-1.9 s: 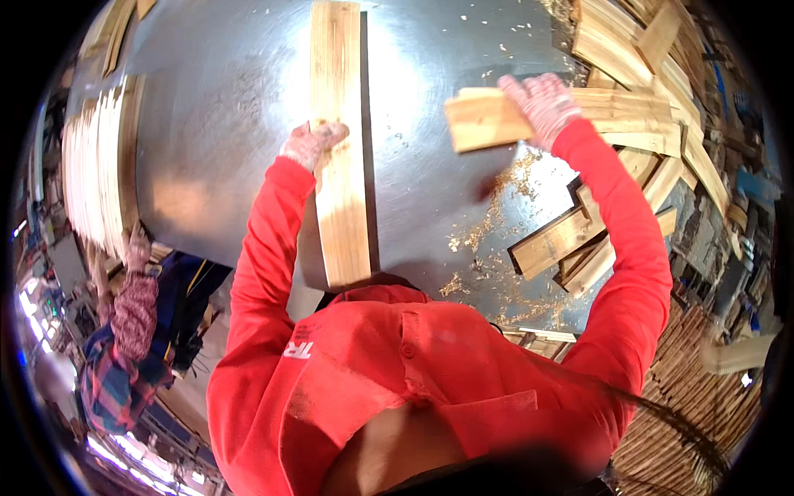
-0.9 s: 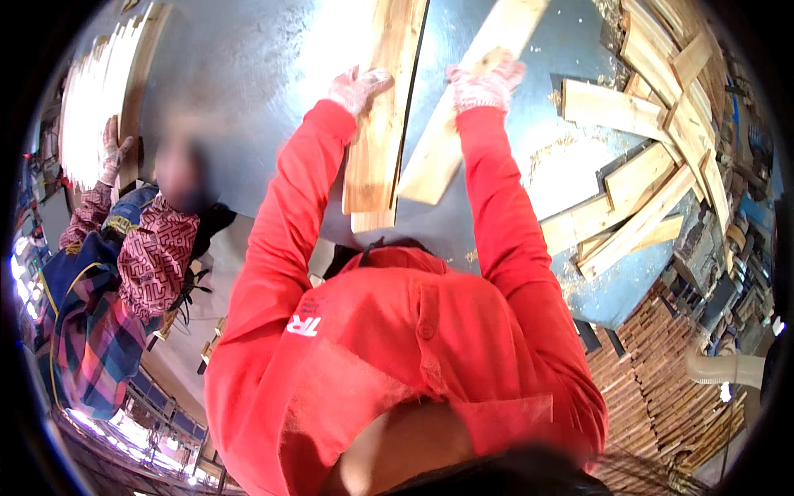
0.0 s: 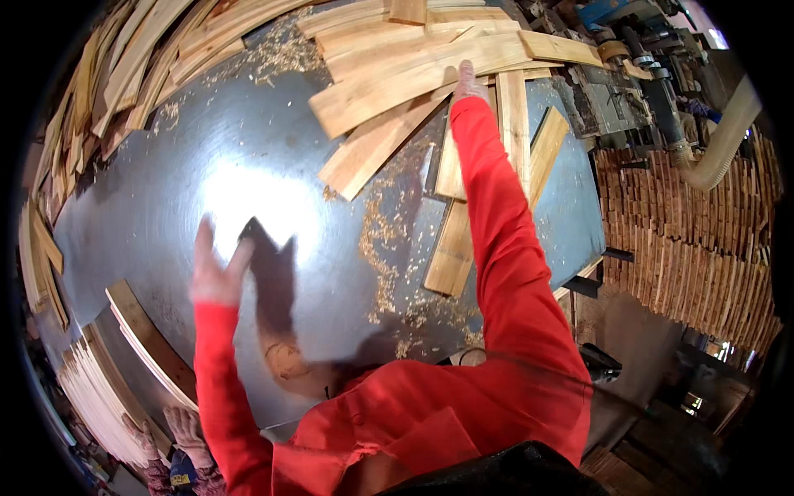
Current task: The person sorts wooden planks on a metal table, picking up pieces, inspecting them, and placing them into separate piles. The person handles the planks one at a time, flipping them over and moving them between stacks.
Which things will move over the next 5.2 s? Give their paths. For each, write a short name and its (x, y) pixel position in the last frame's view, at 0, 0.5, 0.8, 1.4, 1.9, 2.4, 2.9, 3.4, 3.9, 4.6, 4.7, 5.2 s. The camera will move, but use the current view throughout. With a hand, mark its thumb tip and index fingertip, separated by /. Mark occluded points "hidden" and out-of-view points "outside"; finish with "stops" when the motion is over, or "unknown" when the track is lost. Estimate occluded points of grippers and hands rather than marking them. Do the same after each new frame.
knotty wooden plank: (418, 78) (389, 134) (287, 284) (205, 181) (265, 261) (211, 307) (179, 337) (179, 337) hidden hidden hidden hidden
light wooden plank: (385, 139) (393, 210) (352, 290) (312, 283) (273, 156) (220, 301) (184, 333) hidden hidden hidden hidden hidden
knotty wooden plank: hidden hidden hidden hidden hidden (357, 105) (333, 151) (293, 270) (210, 335) (151, 295) stops
wide tan wooden plank: hidden hidden hidden hidden hidden hidden (386, 116) (376, 154) (333, 184) (166, 323) (173, 311) (130, 352)
long wooden plank: hidden hidden hidden hidden hidden hidden hidden hidden (358, 76) (358, 76) (317, 72) (207, 296)
left hand: (244, 250)/(201, 228) (399, 192)/(351, 151) (304, 310)/(315, 283) (204, 247)/(194, 238) (267, 286)/(255, 257) (230, 317)/(196, 311) (256, 310)/(195, 288) (307, 333)/(305, 308) (263, 394)/(248, 384) (252, 405)/(231, 392) (251, 397)/(233, 382) (234, 412)/(208, 396)
right hand: (451, 64)/(469, 83) (386, 115)/(425, 99) (328, 255)/(346, 217) (326, 291)/(321, 264) (248, 171)/(290, 132) (252, 299)/(246, 278) (365, 118)/(395, 118) (355, 201)/(349, 190) (427, 268)/(434, 247) (252, 148)/(244, 129) (343, 84)/(349, 54) (207, 320)/(229, 270)

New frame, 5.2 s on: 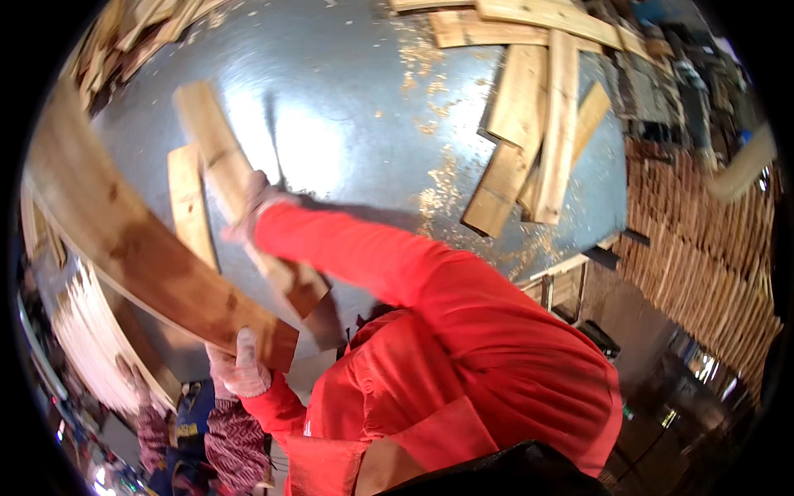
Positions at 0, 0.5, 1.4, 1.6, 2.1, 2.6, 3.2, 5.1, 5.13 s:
wide tan wooden plank: (136, 254) (301, 154) (245, 185) (249, 186) (274, 204) (271, 235) (259, 225) (241, 257) (241, 257)
long wooden plank: (242, 196) (187, 285) hidden hidden hidden hidden hidden hidden hidden
narrow pale wooden plank: (558, 124) (571, 105) hidden hidden hidden hidden hidden hidden hidden
yellowish wooden plank: (588, 118) (588, 118) (588, 118) (588, 118) (588, 118) (588, 118) (588, 118) (267, 218) (246, 234)
long pale wooden plank: (546, 15) (546, 15) (520, 16) (517, 3) (418, 69) (305, 139) (261, 248) hidden hidden
left hand: (246, 331)/(218, 312) (324, 244)/(312, 223) (289, 277)/(268, 264) (295, 272)/(271, 259) (305, 268)/(291, 259) (304, 289)/(289, 277) (296, 265)/(271, 258) (301, 269)/(264, 236) (273, 273)/(242, 244)
right hand: (233, 225)/(266, 177) (535, 108)/(569, 113) (555, 16)/(571, 40) (524, 1)/(527, 7) (416, 89)/(436, 73) (322, 173)/(361, 118) (423, 154)/(437, 146) (323, 333)/(330, 260) (321, 336)/(321, 269)

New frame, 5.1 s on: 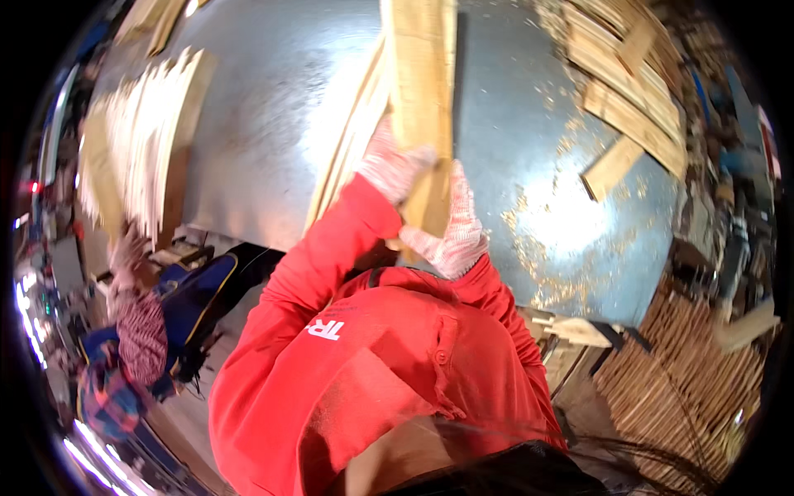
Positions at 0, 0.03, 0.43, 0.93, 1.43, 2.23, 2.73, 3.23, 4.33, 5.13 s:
yellowish wooden plank: (422, 112) (394, 113) (266, 144) (248, 135) (256, 110) (256, 110) hidden hidden hidden hidden
long wooden plank: hidden hidden hidden hidden hidden outside outside outside outside (472, 26)
short tan wooden plank: hidden hidden hidden hidden hidden hidden hidden hidden outside (462, 113)
wide knotty wooden plank: hidden hidden hidden hidden hidden hidden hidden hidden (601, 20) (529, 55)
left hand: (433, 160)/(415, 120) (403, 151)/(386, 117) (273, 177)/(256, 159) (253, 181)/(227, 170) (332, 205)/(331, 171) (340, 206)/(298, 171) outside outside outside (467, 101)/(429, 80)
right hand: (426, 217)/(459, 168) (416, 224)/(450, 169) (448, 211)/(470, 183) (366, 179)/(396, 146) (336, 196)/(372, 156) (451, 162)/(448, 146) (619, 136)/(635, 151) (640, 154)/(651, 158) (607, 61)/(630, 67) (592, 68)/(613, 68)

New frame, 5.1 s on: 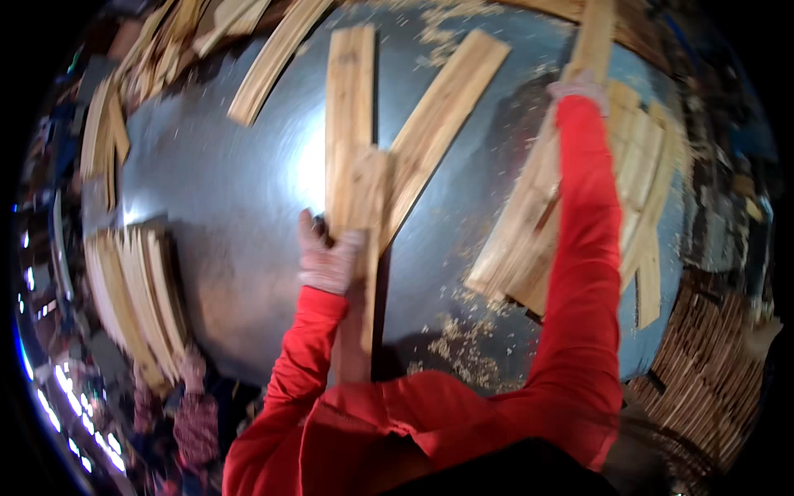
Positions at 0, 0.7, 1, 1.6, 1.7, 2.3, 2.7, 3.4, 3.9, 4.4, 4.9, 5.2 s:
tan wooden plank: (592, 50) (448, 179) (335, 224) (267, 279) (260, 267) (255, 270) (235, 284) (208, 266) (208, 266) hidden hidden hidden
long wooden plank: (350, 124) (363, 189) (363, 189) (363, 189) (363, 189) hidden hidden hidden hidden hidden hidden hidden
short tan wooden plank: (362, 254) (294, 257) (294, 257) (289, 267) (275, 263) (265, 269) (244, 284) hidden hidden hidden hidden hidden
wide knotty wooden plank: (437, 124) (437, 124) (437, 124) (437, 124) (437, 124) (437, 124) (412, 162) (363, 266) (223, 279) (232, 290) stops
long knotty wooden plank: hidden hidden hidden (649, 234) (649, 234) (649, 234) (649, 234) (420, 108) (375, 180) (404, 182) (401, 178) (339, 196)
light wooden plank: (275, 56) (275, 56) (275, 56) (275, 56) (275, 56) (275, 56) (275, 56) (275, 56) (275, 56) (316, 28) (322, 147) (356, 174)
left hand: (363, 240)/(322, 220) (397, 289)/(395, 268) (344, 316)/(351, 308) (326, 363)/(284, 346) (318, 354)/(274, 338) (297, 352)/(263, 332) (273, 370)/(241, 351) (363, 319)/(355, 307) (249, 323)/(235, 315) (279, 103)/(250, 78) (287, 202)/(301, 190) (362, 246)/(362, 230)
right hand: (549, 88)/(580, 75) (441, 296)/(449, 231) (370, 266)/(398, 217) (299, 333)/(317, 299) (283, 325)/(298, 296) (295, 321)/(309, 284) (374, 231)/(429, 198) (502, 137)/(506, 64) (487, 242)/(497, 170) (491, 293)/(513, 226) (466, 213)/(411, 215) (374, 236)/(386, 191)

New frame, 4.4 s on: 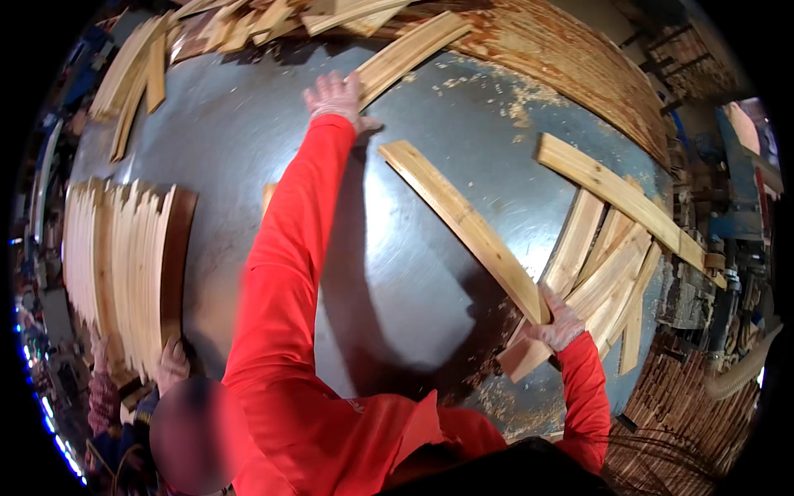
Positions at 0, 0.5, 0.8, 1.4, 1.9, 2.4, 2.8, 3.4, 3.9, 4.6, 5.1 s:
long knotty wooden plank: (469, 229) (500, 228) (454, 229) (352, 247) (332, 285) (349, 294) (303, 330) (285, 325) (262, 264) hidden hidden
light wooden plank: (403, 56) (380, 175) (410, 211) (348, 229) (352, 240) (374, 239) (332, 263) (297, 264) (240, 252) hidden hidden
long yellowish wooden plank: (620, 196) (620, 196) (620, 196) (548, 181) (573, 316) (338, 352) hidden hidden hidden hidden hidden
tan wooden plank: hidden hidden (655, 250) (655, 250) (655, 250) (655, 250) (455, 368) (310, 300) hidden hidden hidden
long knotty wooden plank: hidden hidden hidden hidden hidden (601, 407) (601, 407) (601, 407) (593, 246) (510, 278) (462, 276)
pale wooden plank: hidden hidden hidden hidden hidden hidden hidden hidden (629, 231) (612, 226) (499, 280)
left hand: (370, 115)/(352, 77) (367, 216)/(373, 209) (421, 279)/(417, 263) (348, 333)/(332, 311) (343, 317)/(336, 302) (372, 334)/(323, 297) (315, 328)/(303, 297) (308, 372)/(266, 343) (289, 369)/(256, 351) (413, 318)/(406, 310) (370, 364)/(362, 341)
right hand: (527, 335)/(544, 284) (531, 267)/(480, 260) (452, 271)/(458, 233) (570, 221)/(589, 185) (573, 195)/(572, 175) (372, 249)/(382, 244) (480, 402)/(466, 370) (395, 268)/(405, 228) (493, 197)/(503, 179) (579, 229)/(592, 182) (409, 345)/(402, 335)

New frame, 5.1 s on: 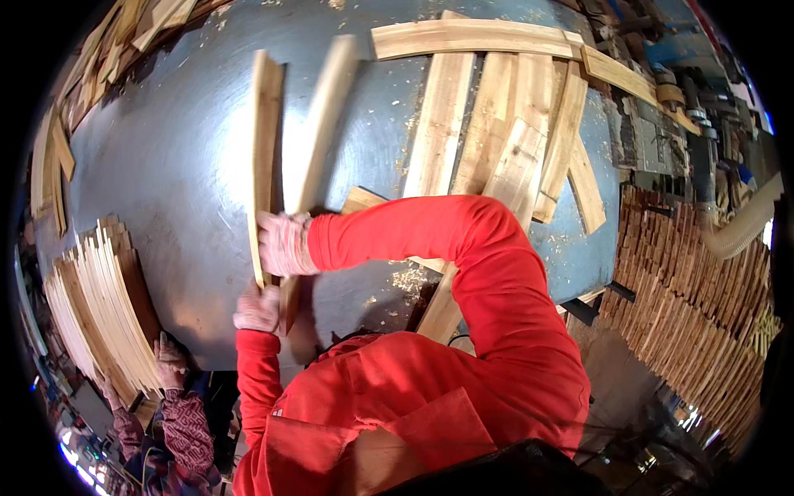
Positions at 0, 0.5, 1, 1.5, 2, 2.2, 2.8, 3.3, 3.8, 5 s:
long knotty wooden plank: (264, 167) (255, 215) (259, 242) (260, 250) (260, 247) (261, 237) (248, 203) (186, 279) (184, 296) hidden
pale wooden plank: (316, 155) (271, 197) (277, 222) hidden hidden hidden hidden hidden hidden hidden
streaked wooden plank: (478, 37) (414, 44) (280, 216) (274, 241) (266, 240) (268, 230) (256, 200) (194, 276) (189, 295) hidden
long pale wooden plank: (496, 205) (496, 205) (496, 205) (485, 230) (278, 240) (282, 233) (264, 184) (200, 269) (196, 293) hidden
orange-tan wooden plank: (385, 217) (385, 217) (385, 217) (385, 217) (385, 217) (433, 247) (435, 54) (395, 93) (379, 209) (293, 224)
left hand: (279, 282)/(270, 265) (283, 286)/(279, 270) (291, 265)/(268, 250) (276, 281)/(258, 270) (294, 293)/(252, 277) (295, 292)/(250, 273) (278, 297)/(231, 284) (231, 351)/(202, 349) (265, 282)/(269, 271) (296, 251)/(288, 244)
right hand: (288, 250)/(278, 243) (414, 59)/(389, 37) (329, 248)/(330, 190) (431, 264)/(485, 252) (334, 273)/(350, 231) (438, 265)/(441, 215) (314, 119)/(331, 78) (415, 96)/(440, 59) (377, 188)/(372, 170) (326, 95)/(336, 100)

